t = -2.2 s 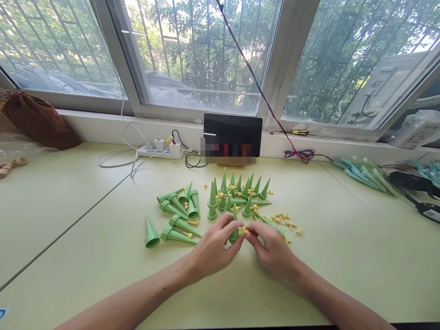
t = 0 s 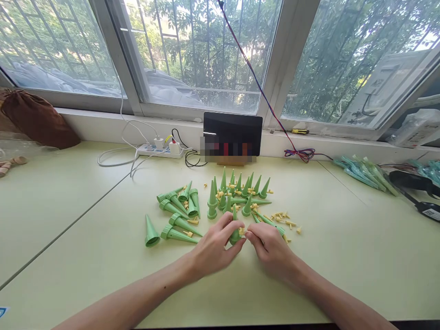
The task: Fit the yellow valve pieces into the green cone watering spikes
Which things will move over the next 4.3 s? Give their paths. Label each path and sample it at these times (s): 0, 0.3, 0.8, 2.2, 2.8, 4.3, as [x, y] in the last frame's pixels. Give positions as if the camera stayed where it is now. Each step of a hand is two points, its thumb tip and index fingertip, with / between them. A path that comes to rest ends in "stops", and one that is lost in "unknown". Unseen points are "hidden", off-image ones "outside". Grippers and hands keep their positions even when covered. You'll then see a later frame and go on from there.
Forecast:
small yellow valve piece: [243, 232] [242, 232] [242, 232] [242, 233] [243, 233] [248, 246]
left hand: [241, 237]/[245, 230] [241, 237]/[245, 231] [242, 236]/[244, 231] [242, 238]/[245, 232] [242, 238]/[245, 231] [243, 249]/[255, 235]
right hand: [248, 230]/[257, 246] [248, 230]/[256, 246] [247, 231]/[255, 246] [247, 232]/[254, 245] [247, 232]/[256, 248] [254, 223]/[250, 224]

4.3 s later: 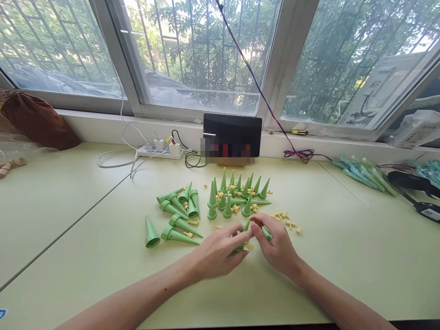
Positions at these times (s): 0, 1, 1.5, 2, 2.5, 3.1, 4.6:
green cone watering spike: [243, 235] [247, 232] [281, 195] [278, 201] stops
small yellow valve piece: [248, 247] [244, 235] [242, 229] stops
left hand: [243, 250]/[255, 236] [242, 242]/[256, 240] [237, 240]/[247, 243] stops
right hand: [253, 224]/[249, 224] [255, 225]/[254, 231] [286, 190]/[284, 193] [281, 192]/[285, 201] [278, 193]/[280, 202] [291, 189]/[294, 188] [268, 203]/[269, 211]

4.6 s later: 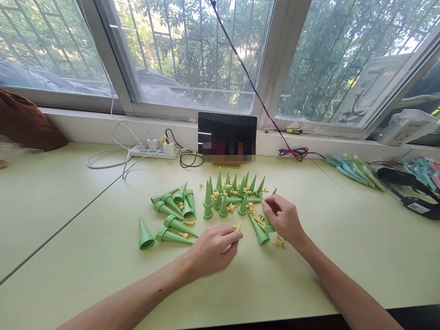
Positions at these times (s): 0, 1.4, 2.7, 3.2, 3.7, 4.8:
green cone watering spike: [267, 224] [243, 233] [231, 210] [231, 210] [232, 212] [234, 215]
small yellow valve piece: [238, 228] hidden [236, 231] [237, 234] hidden [247, 219]
left hand: [234, 239]/[242, 243] [241, 244]/[248, 227] [230, 220]/[232, 209] [229, 220]/[231, 208] [234, 221]/[234, 213] [238, 223]/[237, 222]
right hand: [263, 201]/[265, 209] [250, 219]/[254, 224] [241, 234]/[235, 233] [241, 231]/[240, 238] [244, 227]/[235, 231] [251, 219]/[251, 221]

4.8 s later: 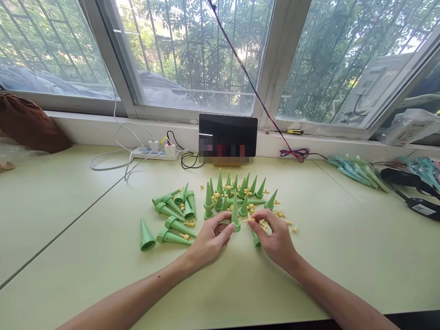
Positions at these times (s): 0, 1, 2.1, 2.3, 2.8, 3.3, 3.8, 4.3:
green cone watering spike: [235, 216] [234, 218] [233, 221] [233, 222] [234, 224] [234, 225] [234, 226] [232, 221]
small yellow valve piece: [248, 220] [246, 223] [244, 227] [244, 227] [243, 229] [242, 230] [242, 230] [243, 226]
left hand: [239, 224]/[238, 223] [242, 227]/[235, 223] [241, 228]/[238, 233] [241, 228]/[237, 234] [240, 231]/[238, 234] [238, 231]/[234, 236] stops
right hand: [252, 220]/[252, 222] [248, 224]/[248, 223] [245, 228]/[242, 222] [244, 228]/[241, 223] [244, 230]/[239, 226] [245, 230]/[238, 229] [245, 230]/[240, 237] [244, 227]/[240, 228]

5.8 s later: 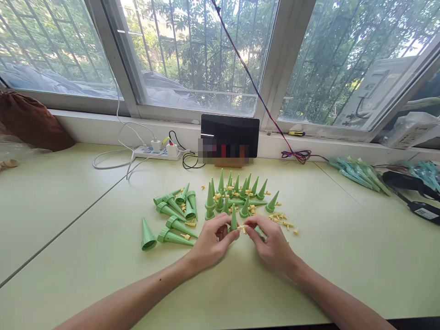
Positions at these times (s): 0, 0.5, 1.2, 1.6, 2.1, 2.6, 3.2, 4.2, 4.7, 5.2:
green cone watering spike: [234, 222] [234, 223] [236, 229] [237, 233] [236, 223] [235, 223] [236, 226] [235, 224] [233, 223] [236, 228]
small yellow valve piece: [243, 227] [243, 230] [243, 232] [244, 236] [242, 231] [244, 230] [243, 232] [242, 230] [243, 229] [243, 233]
left hand: [239, 229]/[228, 237] [240, 228]/[229, 238] [239, 233]/[236, 240] [239, 237]/[241, 237] [241, 231]/[229, 240] [240, 230]/[229, 239] [239, 233]/[228, 241] [241, 231]/[229, 240] [240, 227]/[228, 238] [241, 234]/[230, 242]
right hand: [248, 227]/[244, 229] [245, 231]/[243, 233] [243, 231]/[247, 242] [247, 229]/[254, 245] [246, 229]/[243, 222] [245, 230]/[240, 224] [245, 230]/[241, 237] [246, 228]/[244, 231] [244, 232]/[243, 231] [247, 230]/[246, 240]

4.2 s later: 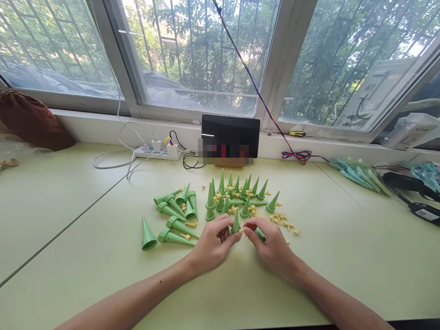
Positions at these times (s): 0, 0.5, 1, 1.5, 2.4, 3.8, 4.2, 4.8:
green cone watering spike: [236, 225] [233, 223] [237, 228] [238, 235] [235, 223] [238, 229] [233, 222] [234, 223]
left hand: [241, 231]/[230, 241] [240, 228]/[228, 239] [242, 235]/[230, 242] [241, 240]/[236, 245] [241, 231]/[230, 242] [241, 234]/[233, 242] [241, 227]/[228, 239] [240, 230]/[228, 241]
right hand: [247, 228]/[244, 232] [245, 232]/[243, 231] [247, 230]/[246, 240] [247, 230]/[248, 240] [246, 233]/[241, 225] [246, 229]/[248, 244] [245, 234]/[242, 228] [247, 232]/[243, 234]

